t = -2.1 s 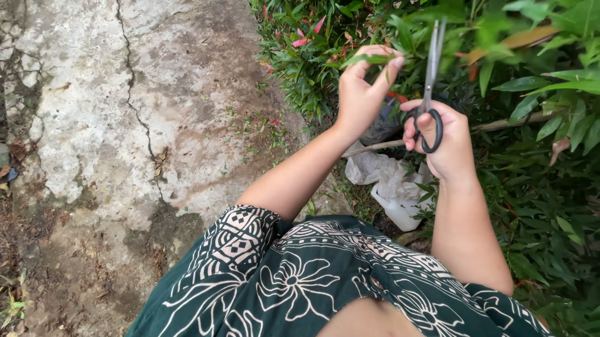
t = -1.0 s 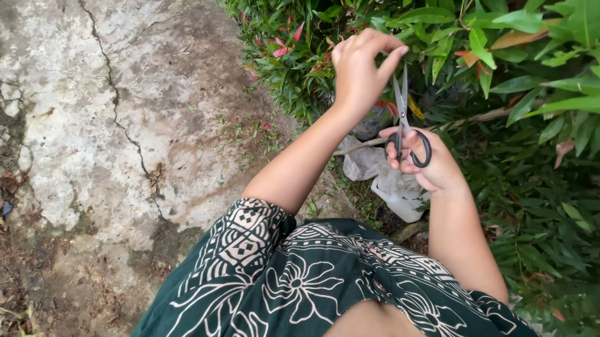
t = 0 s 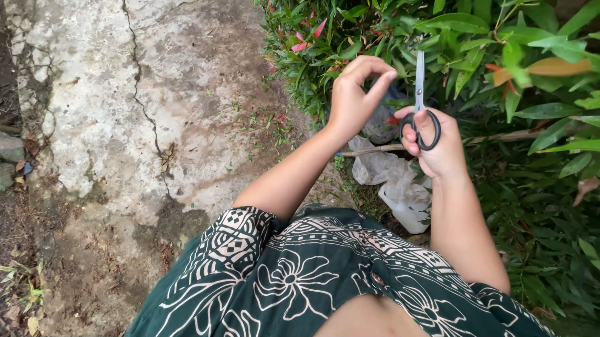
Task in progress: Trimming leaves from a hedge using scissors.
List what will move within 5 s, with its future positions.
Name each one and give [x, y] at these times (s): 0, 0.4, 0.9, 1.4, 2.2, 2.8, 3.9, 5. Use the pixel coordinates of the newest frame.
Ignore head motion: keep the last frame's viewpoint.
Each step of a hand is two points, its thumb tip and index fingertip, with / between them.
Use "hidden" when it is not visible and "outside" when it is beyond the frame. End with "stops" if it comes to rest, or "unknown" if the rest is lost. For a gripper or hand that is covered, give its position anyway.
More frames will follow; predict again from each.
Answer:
black-handled scissors: [419, 104] [398, 129] [431, 120] [433, 81] [440, 75] [444, 67] [493, 120] [486, 117]
left hand: [391, 76]/[388, 72] [351, 69]/[354, 58] [449, 32]/[440, 4] [428, 29]/[427, 25] outside outside [495, 69]/[490, 57] [486, 75]/[491, 63]
right hand: [422, 109]/[399, 117] [395, 147]/[382, 140] [423, 148]/[408, 126] [421, 102]/[412, 93] [428, 103]/[416, 86] [423, 82]/[420, 80] [519, 153]/[460, 132] [490, 142]/[456, 134]

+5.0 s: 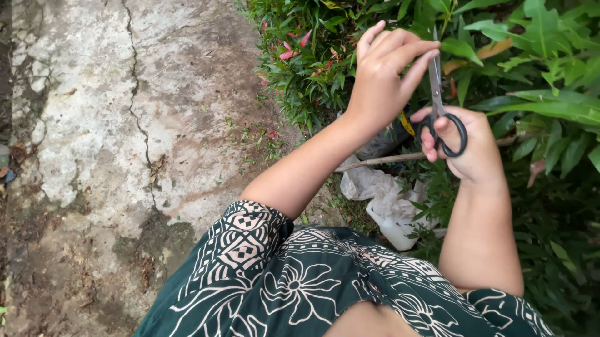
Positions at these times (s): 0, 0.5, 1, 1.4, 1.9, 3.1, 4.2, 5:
black-handled scissors: [438, 100] [437, 105] [516, 165] [531, 136] [511, 140] outside [563, 220] [550, 189]
sprig of green leaves: hidden hidden hidden hidden hidden outside [561, 133] [524, 120]
left hand: [431, 58]/[434, 47] [418, 72]/[420, 61] [561, 89]/[543, 32] [534, 80]/[534, 66] [511, 86]/[510, 74] outside [530, 143]/[531, 137] [499, 136]/[498, 128]
right hand: [440, 119]/[417, 119] [439, 121]/[415, 125] [512, 194]/[475, 167] [547, 173]/[484, 142] [503, 165]/[479, 157] outside/[560, 229] [579, 266]/[511, 219] [547, 226]/[497, 193]

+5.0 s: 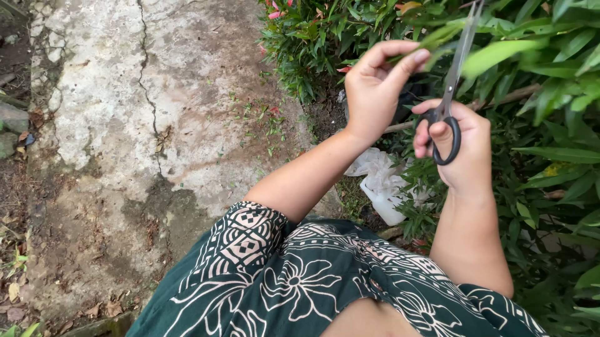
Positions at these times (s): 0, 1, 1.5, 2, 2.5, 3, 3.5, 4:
black-handled scissors: [448, 96] [365, 95] [382, 69] [372, 36] [365, 27] outside outside outside
left hand: [416, 57]/[416, 50] [300, 29]/[288, 10] [366, 23]/outside [365, 9]/outside outside outside outside outside
right hand: [436, 121]/[417, 111] [357, 117]/[355, 97] [385, 78]/[370, 79] [386, 43]/[358, 57] [363, 42]/[356, 48] [322, 3]/[323, 7] outside outside

